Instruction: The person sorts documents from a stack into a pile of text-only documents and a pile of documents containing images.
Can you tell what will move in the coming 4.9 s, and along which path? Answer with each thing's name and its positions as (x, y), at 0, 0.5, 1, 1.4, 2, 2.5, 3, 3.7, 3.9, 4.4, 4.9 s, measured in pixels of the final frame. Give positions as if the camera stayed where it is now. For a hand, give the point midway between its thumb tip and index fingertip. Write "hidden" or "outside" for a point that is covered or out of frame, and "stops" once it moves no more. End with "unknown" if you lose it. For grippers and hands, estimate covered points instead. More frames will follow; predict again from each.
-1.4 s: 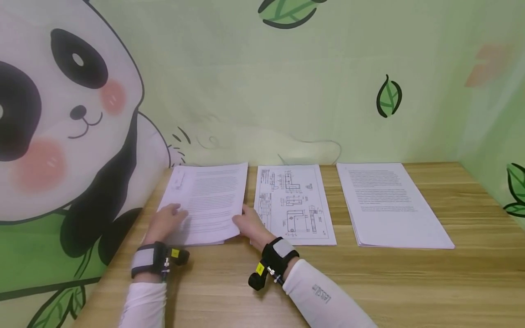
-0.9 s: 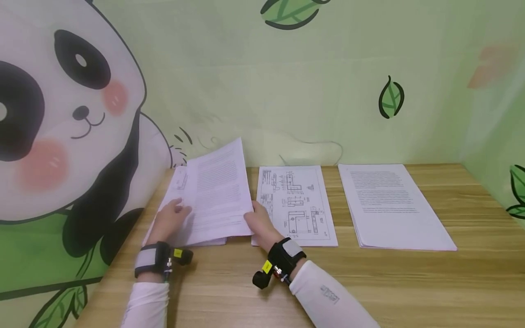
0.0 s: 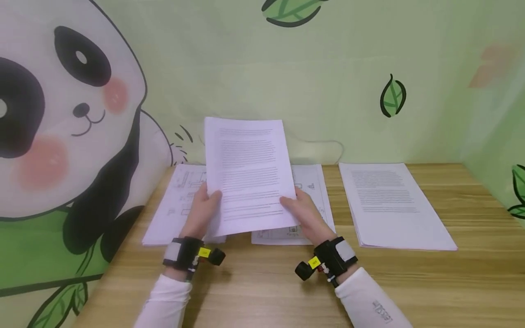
printed text sheet: (249, 176) (288, 170) (324, 163) (347, 165) (382, 182) (392, 195) (391, 200) stops
left hand: (219, 182) (252, 178) (287, 177) (309, 185) (336, 201) (350, 217) (351, 220) (352, 218) (349, 211) (314, 186) (259, 176)
right hand: (277, 191) (311, 183) (348, 174) (372, 177) unknown

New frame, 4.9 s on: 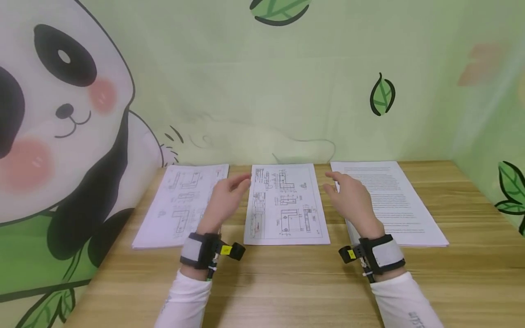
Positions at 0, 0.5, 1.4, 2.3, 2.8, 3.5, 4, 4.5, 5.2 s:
technical drawing sheet: (184, 203) (184, 203) (184, 203) (184, 203) (186, 203) (197, 201) (204, 190) (228, 171) (277, 182)
left hand: (250, 176) (208, 174) (182, 197) (179, 200) (170, 201) (175, 200) (179, 196) (199, 190) (240, 193)
right hand: (317, 178) (275, 180) (243, 197) (230, 208) (222, 208) (224, 203) (238, 201) (258, 186) (302, 191)

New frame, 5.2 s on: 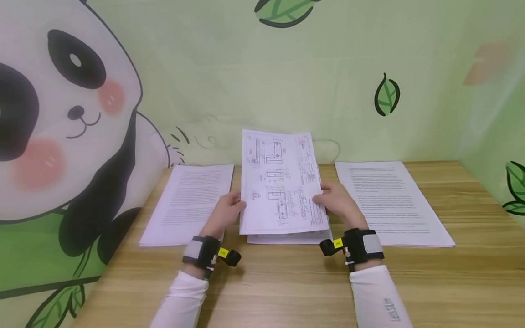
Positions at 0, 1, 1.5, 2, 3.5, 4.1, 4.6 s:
technical drawing sheet: (281, 182) (288, 202) stops
printed text sheet: (190, 203) (190, 203) (190, 203) (190, 203) (198, 202) (211, 203) (210, 199)
left hand: (245, 193) (249, 202) (221, 183) (189, 182) (177, 205) (186, 202) (189, 203)
right hand: (307, 191) (316, 201) (298, 189) (270, 187) (231, 201) (232, 204) (237, 196)

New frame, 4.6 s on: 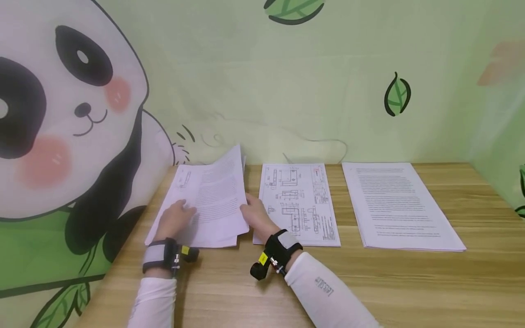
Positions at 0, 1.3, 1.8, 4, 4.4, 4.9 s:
printed text sheet: (215, 198) (277, 168) (321, 157) (393, 201) (397, 203) (397, 203)
left hand: (194, 201) (245, 180) (279, 177) (350, 216) (341, 205) (308, 189)
right hand: (242, 196) (303, 174) (345, 167) unknown

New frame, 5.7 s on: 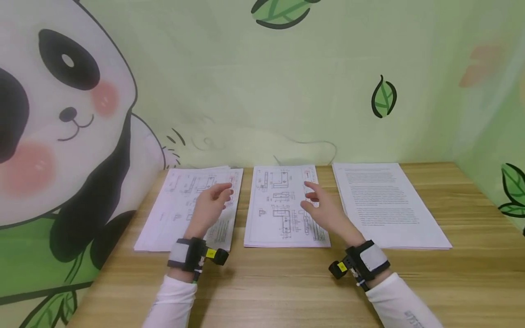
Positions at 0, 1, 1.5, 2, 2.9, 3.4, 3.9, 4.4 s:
technical drawing sheet: (199, 208) (199, 208) (200, 209) (205, 207) (222, 186) (252, 177) (284, 190) (287, 203)
left hand: (231, 186) (186, 201) (182, 201) (186, 203) (190, 193) (223, 192) (250, 194) (251, 199)
right hand: (296, 190) (231, 203) (232, 203) (238, 205) (251, 194) (280, 188) (306, 192) (311, 201)

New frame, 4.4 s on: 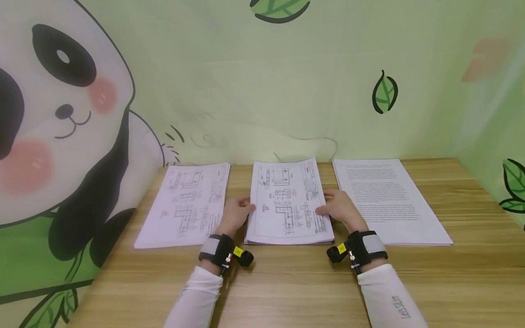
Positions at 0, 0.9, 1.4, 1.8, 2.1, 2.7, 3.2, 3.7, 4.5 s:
technical drawing sheet: (186, 204) (186, 204) (186, 204) (186, 204) (186, 204) (196, 203) (210, 203) (219, 190) (268, 170)
left hand: (251, 197) (228, 183) (191, 186) (176, 200) (171, 203) (175, 203) (182, 201) (178, 191) (232, 181)
right hand: (311, 198) (300, 187) (267, 191) (244, 196) (232, 201) (232, 202) (232, 206) (244, 197) (294, 176)

